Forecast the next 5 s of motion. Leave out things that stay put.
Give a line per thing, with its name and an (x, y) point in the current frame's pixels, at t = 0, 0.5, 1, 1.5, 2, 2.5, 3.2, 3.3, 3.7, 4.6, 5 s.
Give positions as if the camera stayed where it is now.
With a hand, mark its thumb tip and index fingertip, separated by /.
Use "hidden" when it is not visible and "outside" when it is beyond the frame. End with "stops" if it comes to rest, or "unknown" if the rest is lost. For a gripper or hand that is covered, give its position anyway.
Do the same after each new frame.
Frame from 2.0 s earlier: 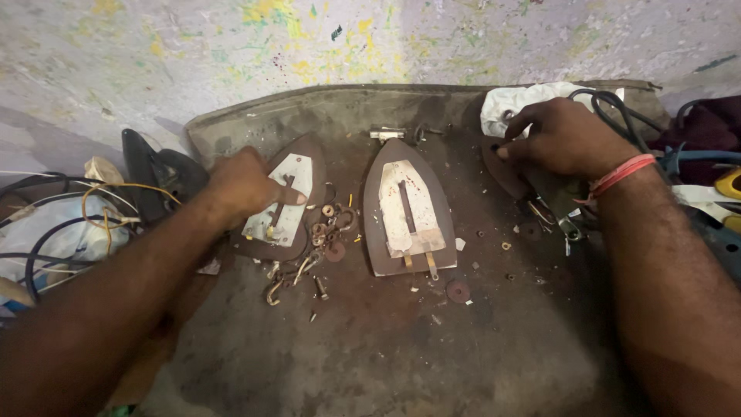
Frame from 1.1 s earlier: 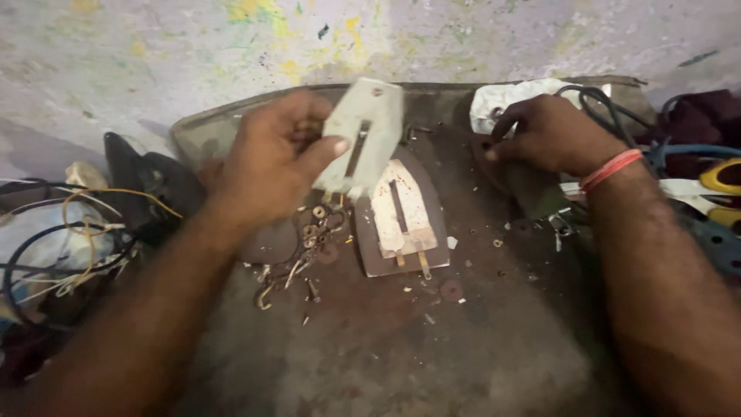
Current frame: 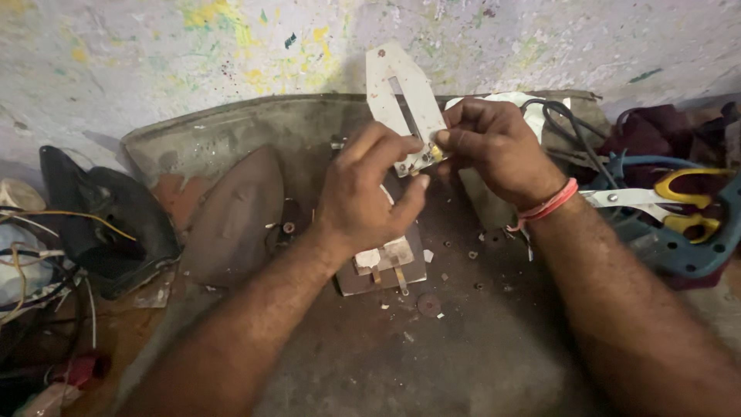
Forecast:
pale grey slotted mica heating element: (404, 109) (405, 109) (403, 112) (420, 81) (403, 120) (400, 147) (388, 144) (389, 144) (390, 145) (398, 153) (400, 155)
left hand: (417, 179)/(416, 150) (412, 159)/(408, 155) (401, 154)/(396, 148) (409, 170)/(408, 159) (390, 144)/(400, 140) (398, 154)/(403, 146) (384, 148)/(393, 160) (385, 149)/(394, 145) (385, 149)/(396, 150) (398, 154)/(405, 149) (400, 154)/(410, 149)
right hand: (442, 135)/(437, 135) (443, 132)/(438, 139) (440, 134)/(432, 137) (444, 127)/(447, 123) (458, 122)/(463, 110) (424, 151)/(412, 136) (406, 152)/(413, 121) (406, 152)/(413, 131) (404, 155)/(420, 137) (416, 149)/(426, 117) (416, 147)/(423, 117)

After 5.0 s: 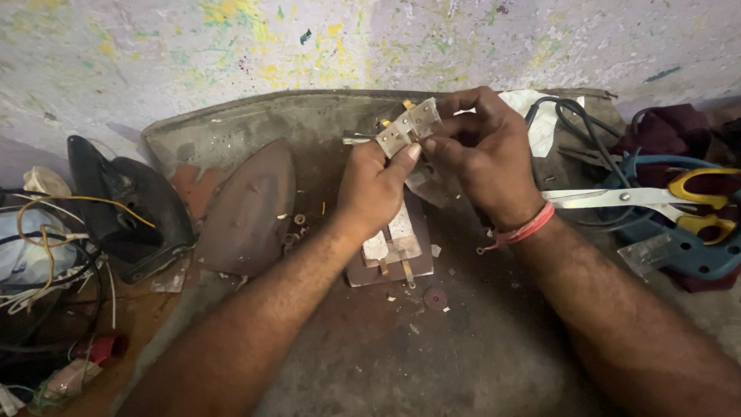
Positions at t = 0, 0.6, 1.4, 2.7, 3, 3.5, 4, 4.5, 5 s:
pale grey slotted mica heating element: (417, 147) (426, 149) (433, 183) (452, 139) (436, 133) (422, 152) stops
clear mica strip: hidden (435, 133) (460, 144) hidden (470, 149) (416, 151) (399, 185) (420, 219) (382, 253)
left hand: (415, 147)/(426, 142) (416, 156)/(425, 153) (432, 177)/(432, 172) (433, 160)/(445, 139) (441, 179)/(437, 146) (359, 135)/(365, 117) (356, 179)/(358, 156) (358, 190)/(362, 177) (356, 244)/(362, 233)
right hand: (432, 140)/(440, 110) (445, 134)/(444, 108) (440, 143)/(445, 134) (499, 97)/(512, 95) (480, 111)/(492, 106) (455, 145)/(458, 141) (425, 209)/(416, 171) (439, 202)/(426, 200) (399, 243)/(398, 238)

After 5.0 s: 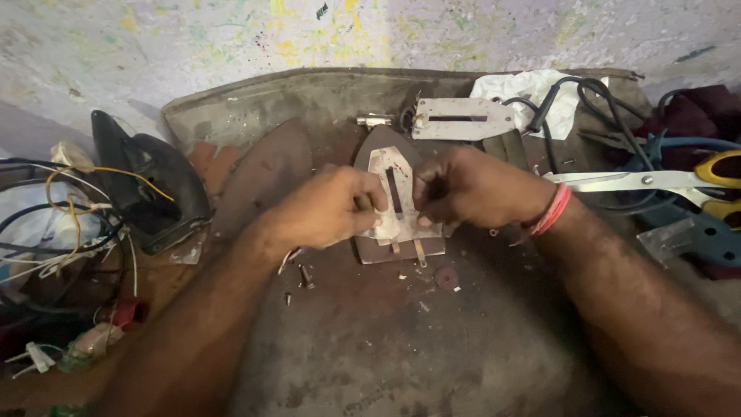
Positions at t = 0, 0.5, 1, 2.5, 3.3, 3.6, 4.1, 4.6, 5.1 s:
clear mica strip: (405, 228) (407, 228) (426, 190) (457, 247) (447, 254) (438, 262) (428, 257) stops
left hand: (379, 218)/(385, 209) (378, 226)/(379, 220) (392, 211)/(379, 192) (402, 246)/(394, 238) (396, 241)/(390, 232) (393, 245)/(393, 237) (397, 242)/(394, 231) (398, 243)/(398, 234) (401, 245)/(401, 232)
right hand: (422, 218)/(422, 214) (435, 215)/(428, 201) (458, 184)/(445, 178) (488, 244)/(477, 242) (478, 270)/(463, 239) (476, 274)/(466, 252) (463, 271)/(464, 255) (453, 265)/(464, 237) (454, 267)/(456, 214)

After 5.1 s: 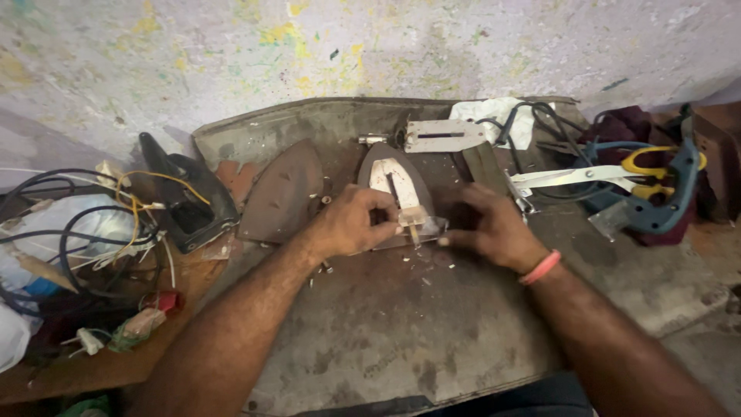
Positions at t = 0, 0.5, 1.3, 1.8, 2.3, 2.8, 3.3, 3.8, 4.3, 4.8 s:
clear mica strip: (421, 228) (420, 225) (419, 222) (412, 224) (412, 224) (400, 226) (400, 226) (399, 225) (400, 225) (393, 224)
left hand: (397, 227)/(396, 217) (394, 232)/(394, 222) (397, 232)/(397, 227) (396, 237)/(391, 222) (374, 205)/(377, 187) (361, 232)/(361, 221) (357, 229)/(365, 224) (361, 234)/(367, 222) (361, 234)/(365, 220) (377, 196)/(378, 164)
right hand: (442, 243)/(440, 199) (448, 234)/(447, 219) (444, 230)/(447, 218) (451, 216)/(451, 200) (434, 170)/(434, 154) (438, 210)/(436, 196) (436, 216)/(430, 201) (435, 218)/(428, 201) (435, 216)/(429, 203) (422, 202)/(411, 181)

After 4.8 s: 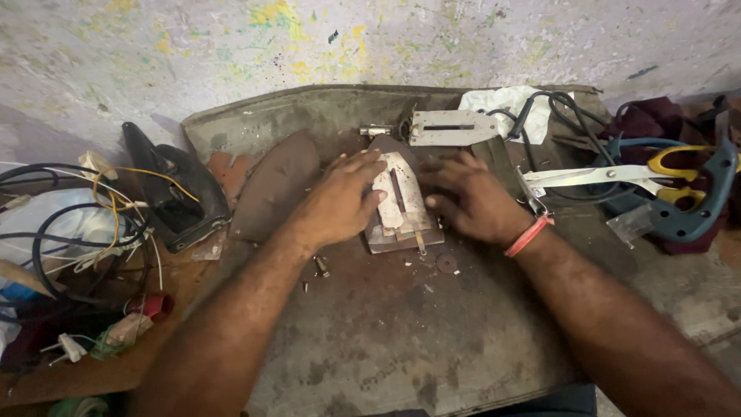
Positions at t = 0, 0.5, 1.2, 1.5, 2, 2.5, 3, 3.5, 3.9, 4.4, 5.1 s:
left hand: (383, 195)/(384, 161) (388, 202)/(385, 166) (390, 206)/(375, 136) (393, 207)/(377, 135) (392, 206)/(381, 142) (393, 216)/(385, 151) (390, 215)/(384, 156) (387, 211)/(382, 159) (388, 213)/(382, 158) (390, 221)/(382, 157) (393, 225)/(379, 159)
right hand: (430, 203)/(419, 181) (424, 211)/(412, 188) (418, 215)/(412, 187) (416, 216)/(412, 188) (418, 217)/(412, 190) (417, 217)/(412, 189) (424, 230)/(421, 211) (431, 231)/(421, 213) (431, 232)/(421, 216) (430, 232)/(421, 220) (416, 217)/(413, 196)

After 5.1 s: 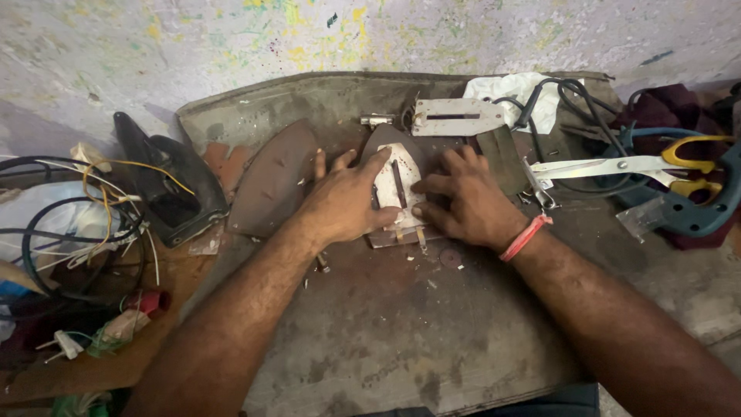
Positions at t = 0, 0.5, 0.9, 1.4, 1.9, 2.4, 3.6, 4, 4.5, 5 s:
rusty brown slotted metal plate: hidden hidden hidden (482, 146) (484, 145) (498, 131) (410, 169) (395, 167) (396, 171) (397, 177)
left hand: (395, 220)/(381, 151) (396, 220)/(381, 147) (396, 218)/(383, 143) (393, 211)/(394, 149) (391, 175)/(379, 136) (390, 172)/(380, 138) (399, 164)/(405, 189) (376, 149)/(386, 161) (384, 155)/(387, 164) (384, 177)/(377, 160)
right hand: (420, 212)/(416, 189) (420, 215)/(417, 191) (485, 136)/(497, 122) (513, 110)/(532, 92) (489, 122)/(497, 102) (501, 145)/(515, 132) (429, 204)/(424, 187) (412, 200)/(417, 153) (426, 206)/(413, 156) (424, 212)/(416, 169)

